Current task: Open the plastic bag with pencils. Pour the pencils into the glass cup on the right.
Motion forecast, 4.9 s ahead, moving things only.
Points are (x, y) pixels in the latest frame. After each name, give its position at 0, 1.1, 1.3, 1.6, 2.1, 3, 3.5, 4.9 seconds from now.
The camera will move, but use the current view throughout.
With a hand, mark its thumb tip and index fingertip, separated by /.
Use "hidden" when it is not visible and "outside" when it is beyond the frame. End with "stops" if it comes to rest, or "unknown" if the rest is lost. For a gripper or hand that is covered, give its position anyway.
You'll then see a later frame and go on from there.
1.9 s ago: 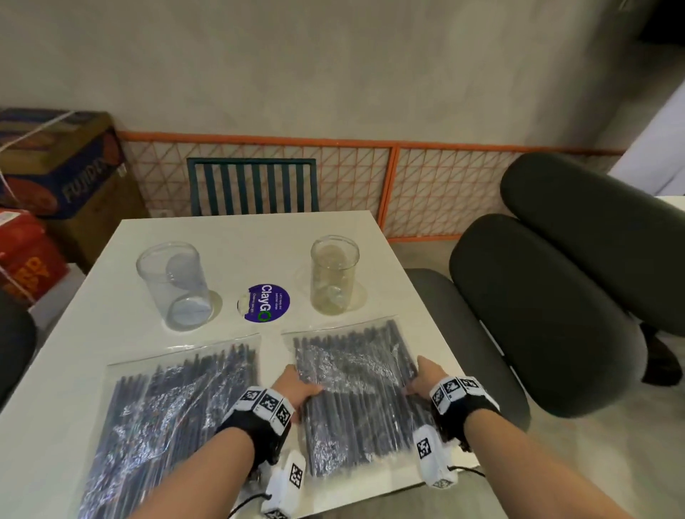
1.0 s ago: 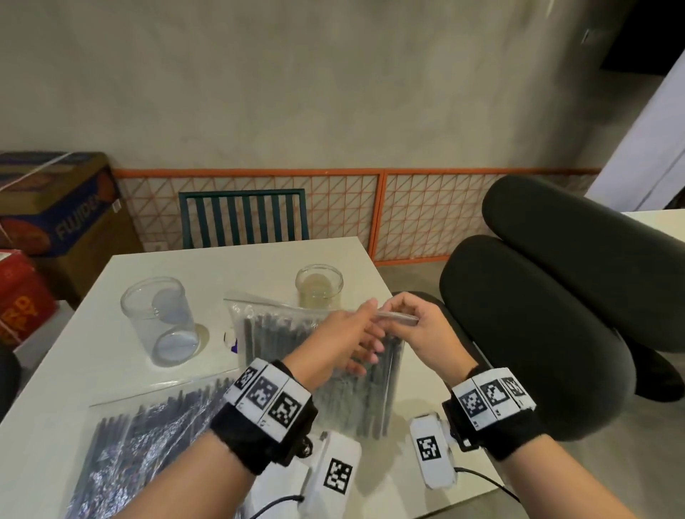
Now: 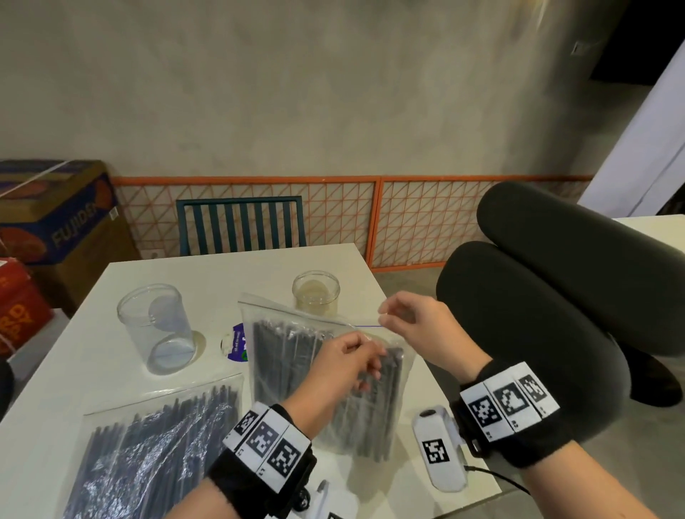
clear plastic zip bag: (324, 378) (327, 378) (321, 377) (319, 385) (317, 396) (329, 396) (326, 386) (334, 406)
bunch of black pencils: (326, 385) (325, 387) (320, 386) (316, 396) (322, 411) (336, 403) (337, 391) (332, 396)
left hand: (378, 341)/(385, 353) (324, 315)/(334, 323) (307, 311)/(315, 320) (310, 328)/(317, 341) (267, 355)/(270, 364) (291, 332)/(302, 345) (297, 378)/(298, 358) (301, 346)/(299, 354)
right hand: (383, 315)/(380, 319) (336, 305)/(331, 309) (334, 299)/(328, 306) (308, 302)/(303, 303) (341, 291)/(328, 295) (354, 345)/(341, 345) (369, 356)/(368, 360) (359, 345)/(353, 358)

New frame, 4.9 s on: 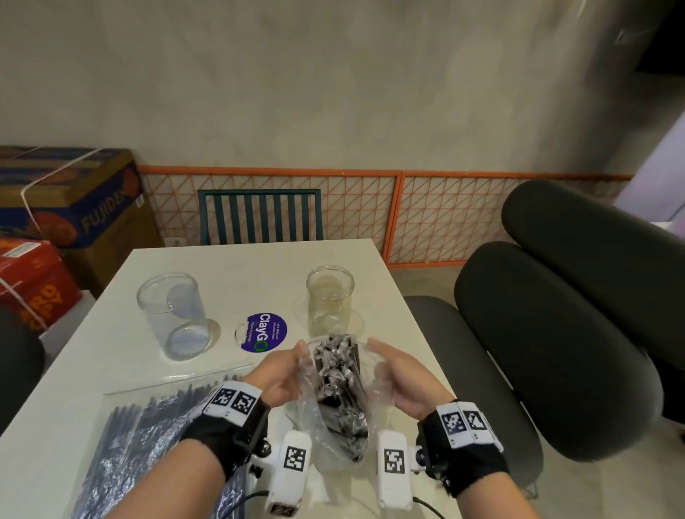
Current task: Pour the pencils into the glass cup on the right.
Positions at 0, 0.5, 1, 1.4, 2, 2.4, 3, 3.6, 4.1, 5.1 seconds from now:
clear plastic zip bag: (342, 405) (338, 407) (350, 412) (328, 280) (318, 183) (325, 182) (327, 204) (332, 209) (336, 210) (322, 222)
bunch of black pencils: (341, 394) (332, 386) (348, 396) (334, 328) (319, 208) (331, 193) (332, 216) (334, 219) (337, 218) (326, 226)
left hand: (312, 342)/(310, 349) (297, 397)/(317, 395) (308, 389)/(329, 383) (293, 271)/(334, 294) (317, 204)/(324, 194) (340, 187)/(313, 176) (341, 205)/(330, 201) (338, 232)/(325, 202) (334, 223)/(328, 205) (326, 240)/(329, 236)
right hand: (371, 345)/(364, 357) (378, 370)/(365, 363) (362, 376)/(357, 376) (355, 288)/(359, 299) (326, 211)/(323, 205) (328, 203)/(345, 182) (328, 222)/(343, 201) (332, 221)/(348, 204) (331, 243)/(353, 203) (326, 251)/(341, 212)

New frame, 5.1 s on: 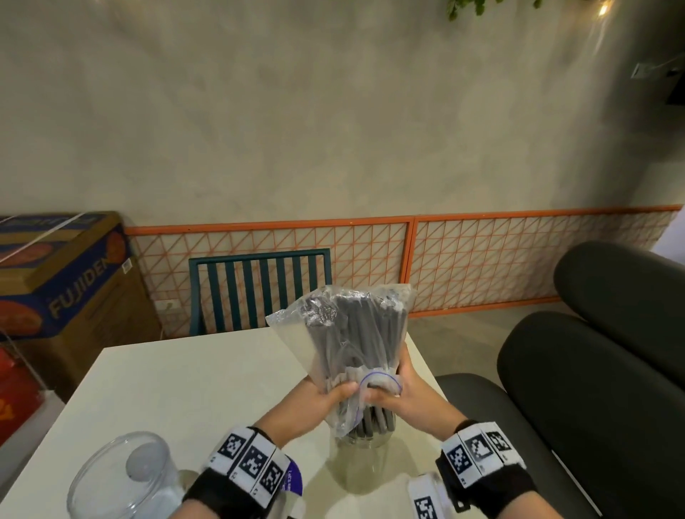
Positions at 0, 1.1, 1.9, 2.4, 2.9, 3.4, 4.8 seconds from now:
clear plastic zip bag: (351, 348) (370, 362) (357, 359) (351, 382) (346, 335) (354, 285) (341, 302)
bunch of black pencils: (359, 358) (373, 366) (362, 370) (353, 406) (356, 435) (354, 461) (354, 461)
left hand: (360, 380)/(362, 367) (394, 403)/(367, 372) (371, 393)/(351, 391) (368, 422)/(363, 389) (347, 345)/(352, 332) (349, 286)/(360, 290) (321, 298)/(327, 274)
right hand: (360, 396)/(379, 334) (363, 418)/(373, 368) (360, 422)/(372, 370) (376, 436)/(385, 359) (361, 402)/(367, 332) (375, 337)/(371, 308) (371, 360)/(393, 289)

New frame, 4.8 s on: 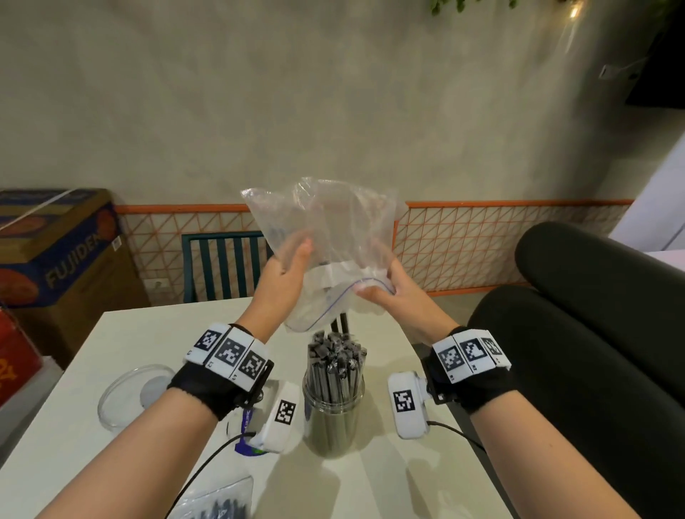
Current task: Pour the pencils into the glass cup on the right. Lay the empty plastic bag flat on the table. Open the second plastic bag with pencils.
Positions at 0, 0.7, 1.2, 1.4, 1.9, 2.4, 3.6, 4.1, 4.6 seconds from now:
clear plastic zip bag: (326, 248) (343, 261) (369, 327) outside (541, 509) outside outside outside outside
clear plastic zip bag: (217, 502) (217, 502) (217, 502) (217, 502) (217, 502) (217, 502) (217, 502) outside (130, 516)
bunch of black pencils: (223, 510) (223, 510) (223, 510) (223, 510) (223, 510) (223, 510) (223, 510) outside outside
left hand: (311, 242)/(316, 228) (332, 252)/(327, 246) (289, 235)/(314, 257) (370, 323)/(386, 333) outside (321, 446)/(339, 456) outside outside outside
right hand: (349, 289)/(368, 243) (372, 278)/(359, 264) (451, 421)/(436, 372) (482, 360)/(483, 305) (547, 356)/(532, 362) outside outside outside outside/(144, 515)

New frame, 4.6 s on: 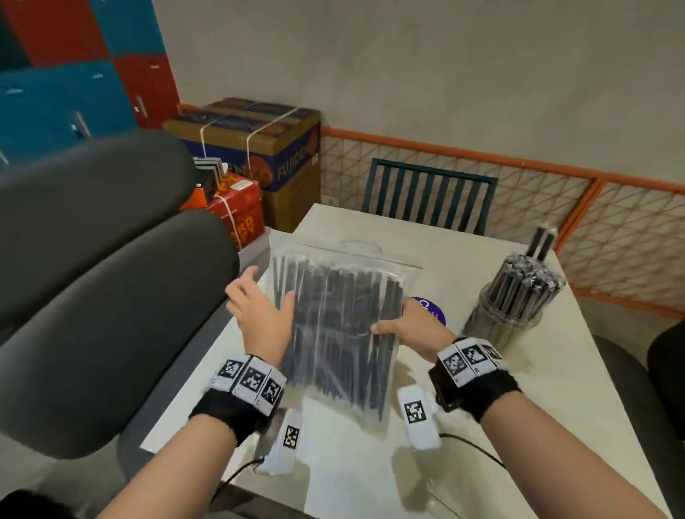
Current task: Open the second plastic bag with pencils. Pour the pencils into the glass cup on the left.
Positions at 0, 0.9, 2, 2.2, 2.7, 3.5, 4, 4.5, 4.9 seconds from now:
clear plastic zip bag: (335, 326) (299, 314) (319, 328) (325, 331) (336, 342) (324, 345) (318, 347) (332, 337) (332, 330)
bunch of black pencils: (335, 332) (306, 321) (322, 337) (328, 337) (338, 350) (322, 359) (317, 337) (337, 323) (339, 312)
left hand: (290, 291)/(260, 273) (374, 273)/(373, 287) (375, 285)/(373, 312) (378, 294)/(377, 320) (349, 275)/(353, 299) (311, 281)/(317, 294) (304, 267)/(270, 233) (299, 296)/(297, 294) (282, 290)/(287, 306)
right hand: (371, 330)/(372, 315) (354, 315)/(361, 280) (376, 297)/(388, 317) (406, 292)/(407, 309) (370, 290)/(369, 301) (371, 267)/(362, 275) (345, 274)/(342, 284) (392, 288)/(381, 301) (386, 292)/(413, 306)

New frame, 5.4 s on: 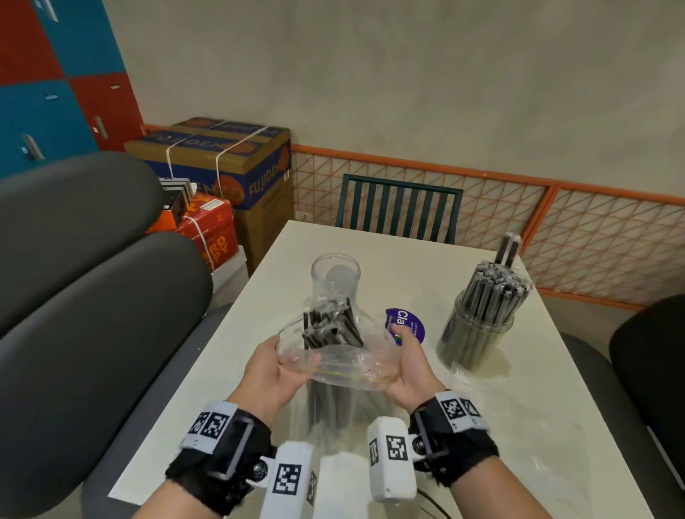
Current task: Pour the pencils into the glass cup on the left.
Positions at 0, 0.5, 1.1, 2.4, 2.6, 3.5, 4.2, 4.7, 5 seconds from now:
clear plastic zip bag: (338, 369) (344, 383) (363, 386) (333, 153) (333, 174) (337, 208) (347, 179) (383, 159) (431, 197)
bunch of black pencils: (333, 353) (338, 360) (361, 352) (335, 174) (336, 192) (337, 229) (331, 276) stops
left hand: (287, 338)/(308, 333) (302, 379)/(311, 357) (315, 382)/(334, 378) (331, 190)/(324, 156) (332, 203)/(321, 175) (331, 215)/(320, 189) (333, 177)/(306, 138) (319, 129)/(330, 131) (407, 230)/(424, 245)
right hand: (379, 326)/(352, 323) (385, 342)/(377, 351) (392, 361)/(407, 368) (326, 186)/(334, 159) (334, 199)/(343, 168) (347, 250)/(359, 201) (362, 163)/(388, 144) (425, 192)/(427, 174) (511, 192)/(492, 213)

